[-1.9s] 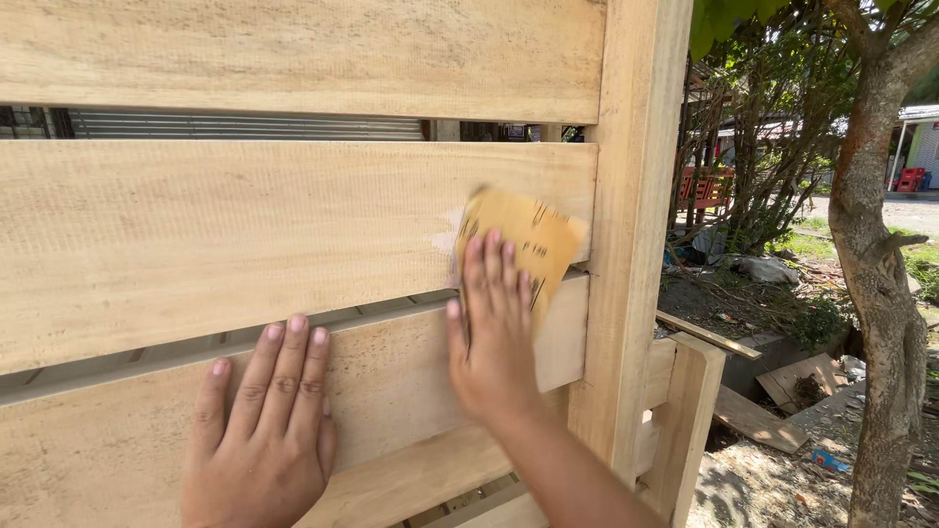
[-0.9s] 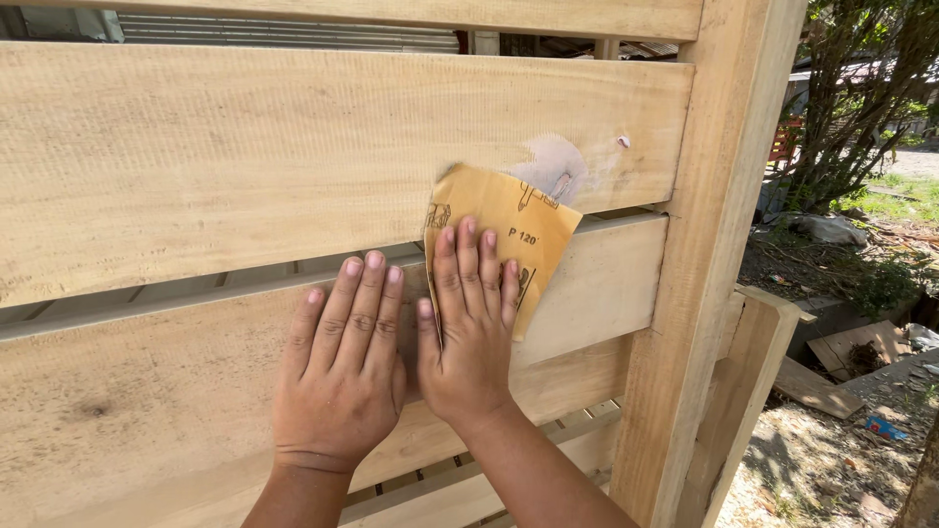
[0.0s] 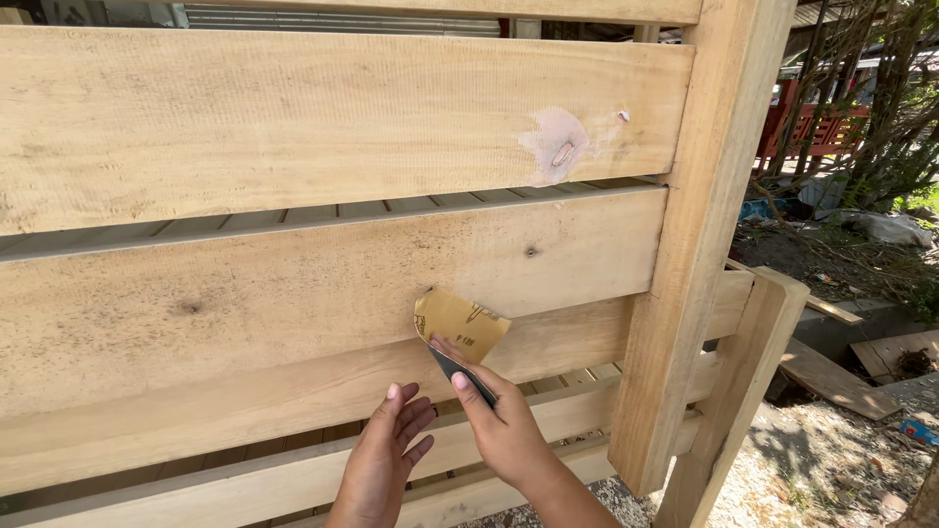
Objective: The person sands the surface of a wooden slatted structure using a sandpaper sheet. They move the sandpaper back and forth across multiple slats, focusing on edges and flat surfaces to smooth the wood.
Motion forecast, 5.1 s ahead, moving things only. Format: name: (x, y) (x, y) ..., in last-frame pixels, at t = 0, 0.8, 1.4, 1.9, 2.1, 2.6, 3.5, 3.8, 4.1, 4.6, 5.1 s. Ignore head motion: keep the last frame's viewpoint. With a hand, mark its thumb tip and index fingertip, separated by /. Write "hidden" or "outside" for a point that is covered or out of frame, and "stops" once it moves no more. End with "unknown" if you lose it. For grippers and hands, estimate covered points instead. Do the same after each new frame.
yellow sandpaper sheet: (461, 336) (312, 280) (374, 284) (406, 255) (401, 316) (403, 338) (399, 294) (438, 257) (244, 267) (185, 303) (141, 303)
left hand: (393, 382)/(421, 382) (365, 292)/(380, 242) (430, 304)/(444, 250) (464, 279)/(475, 226) (461, 322)/(474, 269) (459, 336)/(476, 286) (456, 300)/(469, 247) (480, 287)/(498, 235) (307, 284)/(333, 222) (260, 306)/(253, 245) (230, 308)/(206, 261)
right hand: (457, 374)/(446, 355) (498, 224)/(521, 170) (508, 242)/(529, 191) (513, 237)/(524, 189) (516, 239)/(521, 190) (524, 239)/(519, 188) (510, 233)/(524, 193) (518, 228)/(526, 192) (525, 235)/(531, 195) (475, 221)/(530, 191) (481, 222)/(537, 191)

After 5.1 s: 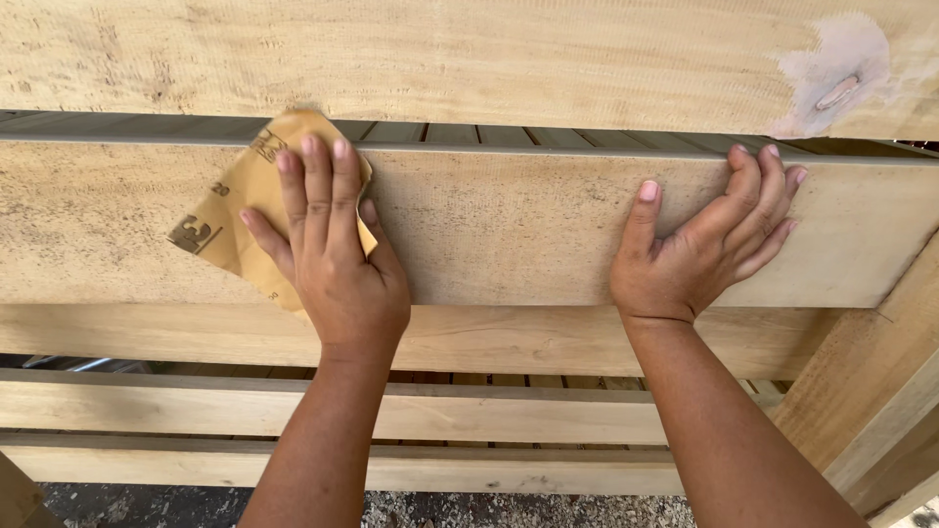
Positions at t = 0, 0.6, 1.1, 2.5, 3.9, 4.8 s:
yellow sandpaper sheet: (279, 213) (290, 293) (341, 312) (407, 316) (487, 284) (454, 227)
left hand: (357, 232)/(342, 180) (362, 273)/(349, 215) (403, 302)/(414, 246) (477, 320)/(499, 273) (543, 298)/(596, 253) (493, 259)/(553, 217)
right hand: (650, 181)/(736, 151) (646, 186)/(737, 151) (649, 186)/(710, 148) (647, 186)/(711, 146) (673, 195)/(689, 153) (694, 196)/(699, 152)

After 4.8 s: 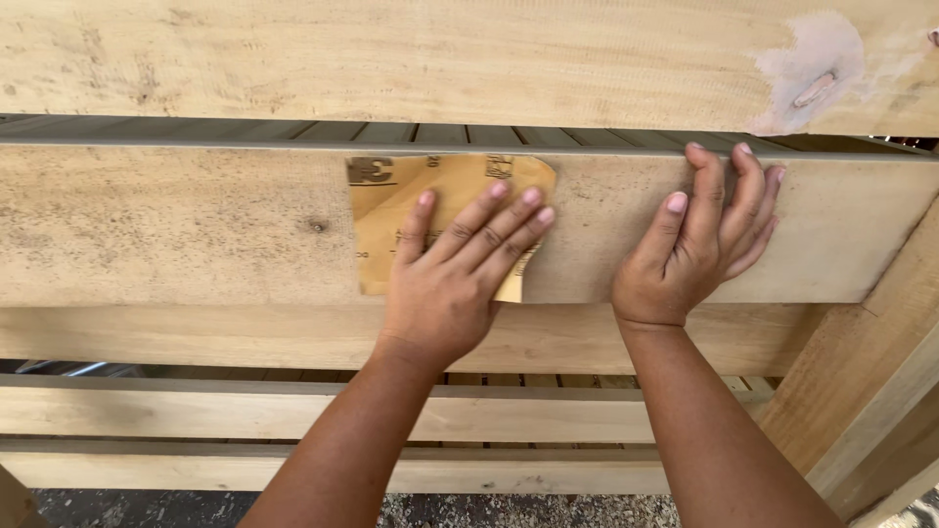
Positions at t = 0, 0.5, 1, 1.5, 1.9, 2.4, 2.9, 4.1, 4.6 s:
yellow sandpaper sheet: (445, 229) (438, 240) (270, 218) (171, 302) (71, 200) (167, 284) (237, 325) (329, 239) (265, 245)
left hand: (484, 260)/(543, 218) (479, 266)/(523, 206) (227, 214)/(213, 161) (239, 301)/(210, 246) (168, 190)/(123, 127) (241, 293)/(198, 195) (291, 308)/(264, 248) (369, 269)/(398, 218) (293, 264)/(324, 190)
right hand: (681, 195)/(686, 151) (678, 183)/(703, 153) (396, 191)/(428, 124) (394, 191)/(425, 118) (397, 197)/(427, 118) (392, 191)/(422, 118) (387, 190)/(420, 117) (421, 195)/(417, 152) (433, 192)/(429, 154)

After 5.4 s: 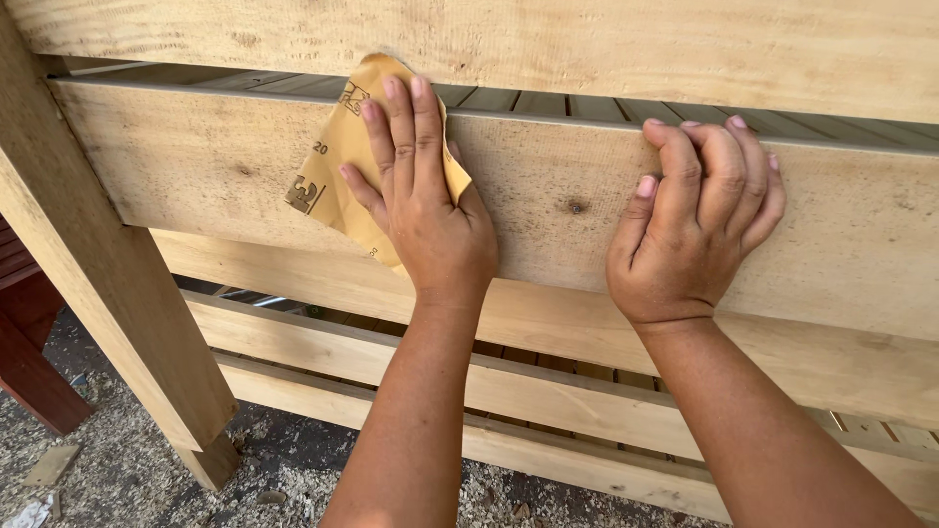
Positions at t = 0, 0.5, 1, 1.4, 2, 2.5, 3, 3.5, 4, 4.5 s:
yellow sandpaper sheet: (374, 164) (454, 196) (504, 228) (499, 181) (317, 249) (240, 221) (188, 199) (227, 184) (234, 194) (302, 225)
left hand: (446, 197)/(432, 119) (506, 233)/(520, 166) (563, 243)/(597, 181) (524, 211)/(560, 149) (373, 240)/(354, 187) (298, 206)/(277, 149) (242, 169)/(200, 117) (284, 165)/(251, 110) (295, 168)/(266, 115) (359, 219)/(348, 165)
right hand: (657, 185)/(653, 139) (651, 187)/(651, 136) (652, 183)/(651, 133) (647, 178)/(647, 132) (604, 197)/(664, 143) (506, 184)/(621, 133) (506, 195)/(629, 135) (525, 201)/(630, 140) (520, 200)/(627, 138) (500, 189)/(623, 128)

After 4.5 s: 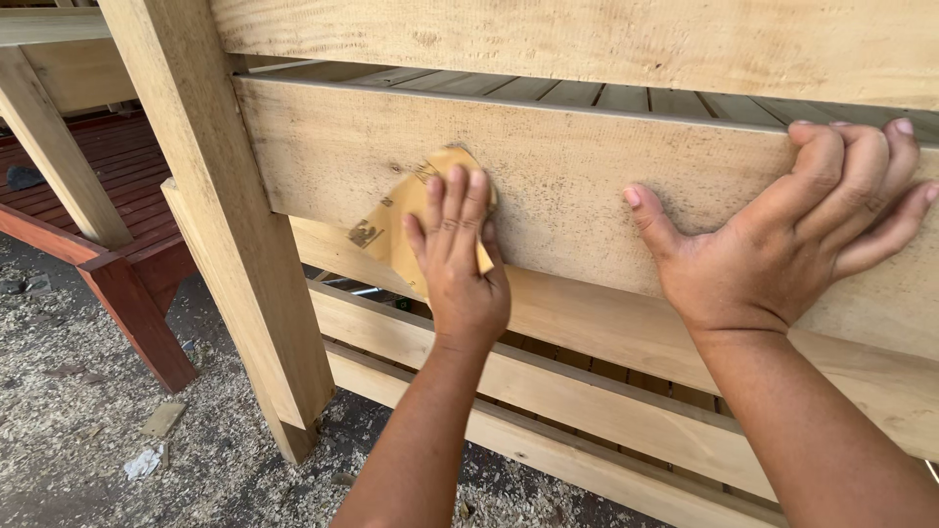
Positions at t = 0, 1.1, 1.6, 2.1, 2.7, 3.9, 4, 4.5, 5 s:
yellow sandpaper sheet: (425, 223) (480, 248) (305, 198) (296, 158) (784, 236) (473, 207) (662, 239) (445, 225) (664, 242)
left hand: (479, 220)/(476, 166) (539, 240)/(527, 188) (337, 161)/(307, 121) (344, 131)/(318, 76) (830, 280)/outside (532, 181)/(502, 115) (712, 253)/(795, 156) (516, 222)/(528, 158) (684, 274)/(821, 231)
right hand: (641, 198)/(800, 136) (639, 200)/(792, 138) (667, 184)/(784, 139) (695, 250)/(767, 168) outside outside outside (804, 320)/outside (793, 300)/outside

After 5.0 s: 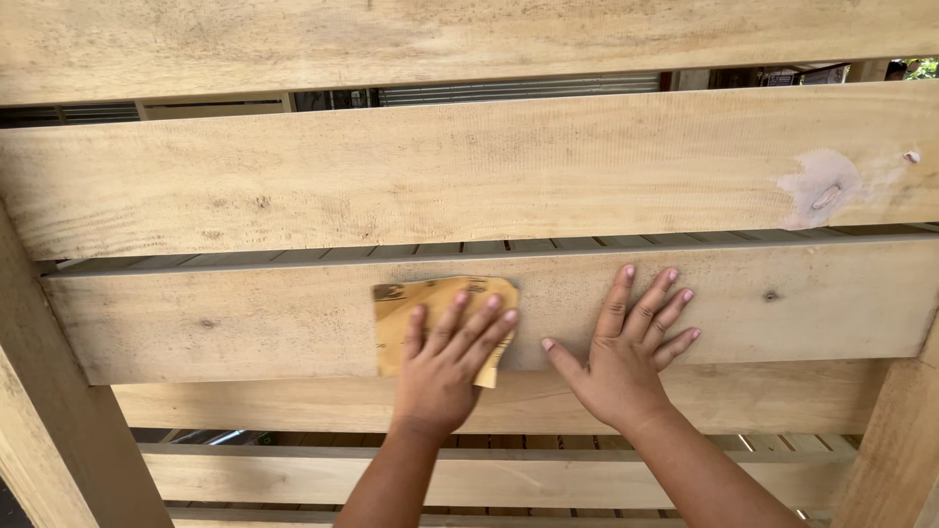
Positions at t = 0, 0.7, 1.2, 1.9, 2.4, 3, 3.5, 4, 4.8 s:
yellow sandpaper sheet: (443, 329) (394, 144) (391, 153) (390, 230) (370, 274) (315, 263) (268, 267) (227, 279) (239, 234)
left hand: (466, 348)/(525, 301) (453, 186)/(468, 108) (456, 190)/(465, 118) (430, 247)/(486, 195) (399, 291)/(457, 249) (356, 283)/(396, 223) (317, 287)/(349, 226) (292, 295)/(305, 243) (301, 242)/(300, 177)
right hand: (546, 346)/(635, 267) (518, 230)/(558, 164) (509, 231)/(540, 168) (521, 215)/(554, 145) (451, 142)/(470, 75) (435, 138)/(446, 74) (415, 146)/(448, 74) stops

